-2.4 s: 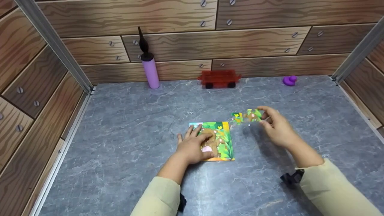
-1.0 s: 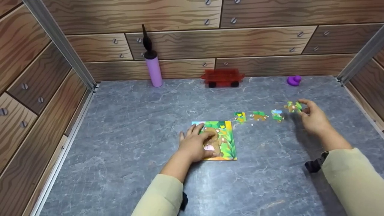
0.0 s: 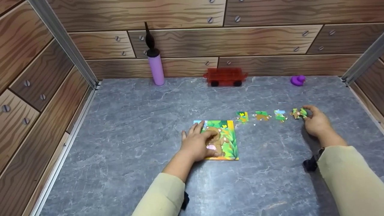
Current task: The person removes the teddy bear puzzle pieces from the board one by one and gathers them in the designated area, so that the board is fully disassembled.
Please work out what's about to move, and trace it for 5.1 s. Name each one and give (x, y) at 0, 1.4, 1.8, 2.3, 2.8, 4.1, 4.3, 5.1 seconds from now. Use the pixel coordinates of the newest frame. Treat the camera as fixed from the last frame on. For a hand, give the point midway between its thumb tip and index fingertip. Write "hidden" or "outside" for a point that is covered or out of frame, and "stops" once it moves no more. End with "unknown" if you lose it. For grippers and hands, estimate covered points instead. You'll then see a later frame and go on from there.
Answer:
left hand: (223, 145) (223, 144) (221, 141) (218, 139) (217, 139) (215, 142) (215, 143) (214, 146)
right hand: (308, 114) (291, 116) (264, 119) (241, 127) (226, 135) (224, 142) stops

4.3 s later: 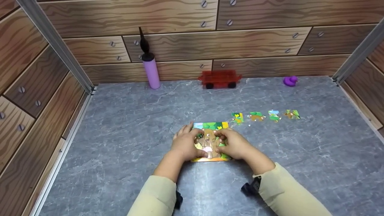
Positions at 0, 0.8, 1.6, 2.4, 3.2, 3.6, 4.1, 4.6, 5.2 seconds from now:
brown bear face puzzle piece: (208, 139) (209, 138) (210, 137) (226, 132) (239, 134) (242, 136) stops
right hand: (220, 144) (220, 143) (222, 141) (237, 134) (248, 136) (250, 138) stops

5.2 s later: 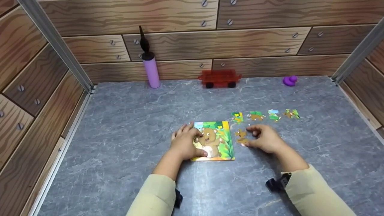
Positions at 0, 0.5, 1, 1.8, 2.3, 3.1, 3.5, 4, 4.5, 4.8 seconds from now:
brown and pale green puzzle piece: hidden hidden (200, 140) (201, 140) (201, 140) (201, 138) (203, 138) (213, 134) (235, 126) (248, 128)
right hand: (249, 139) (235, 137) (217, 144) (212, 147) (213, 145) (213, 142) (215, 142) (226, 136) (247, 129) (260, 131)

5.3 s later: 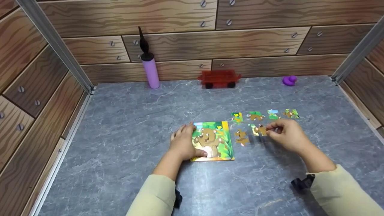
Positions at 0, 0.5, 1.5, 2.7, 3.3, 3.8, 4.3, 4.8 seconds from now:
right hand: (270, 133) (273, 135) (271, 138) (236, 145) (231, 153) stops

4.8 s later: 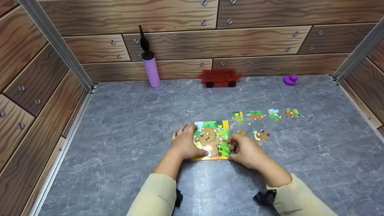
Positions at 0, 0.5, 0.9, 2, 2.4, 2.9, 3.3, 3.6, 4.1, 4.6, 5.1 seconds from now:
green leafy corner puzzle piece: (225, 149) (225, 147) (231, 143) (260, 134) (271, 131) (280, 131) stops
right hand: (232, 153) (233, 151) (238, 147) (267, 137) (278, 134) (286, 134) (287, 136) (287, 136) (287, 136) (272, 131) (244, 139)

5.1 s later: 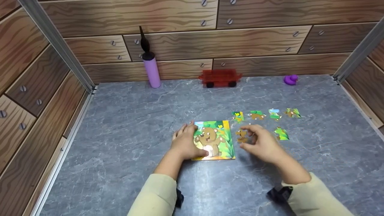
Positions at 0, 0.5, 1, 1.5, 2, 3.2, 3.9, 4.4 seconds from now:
pink and brown bear belly puzzle piece: (211, 151) (211, 151) (211, 151) (211, 151) (210, 151) (210, 148) (225, 143) (241, 136)
right hand: (244, 139) (228, 147) (220, 152) (221, 153) (220, 153) (221, 153) (233, 144) (248, 137)

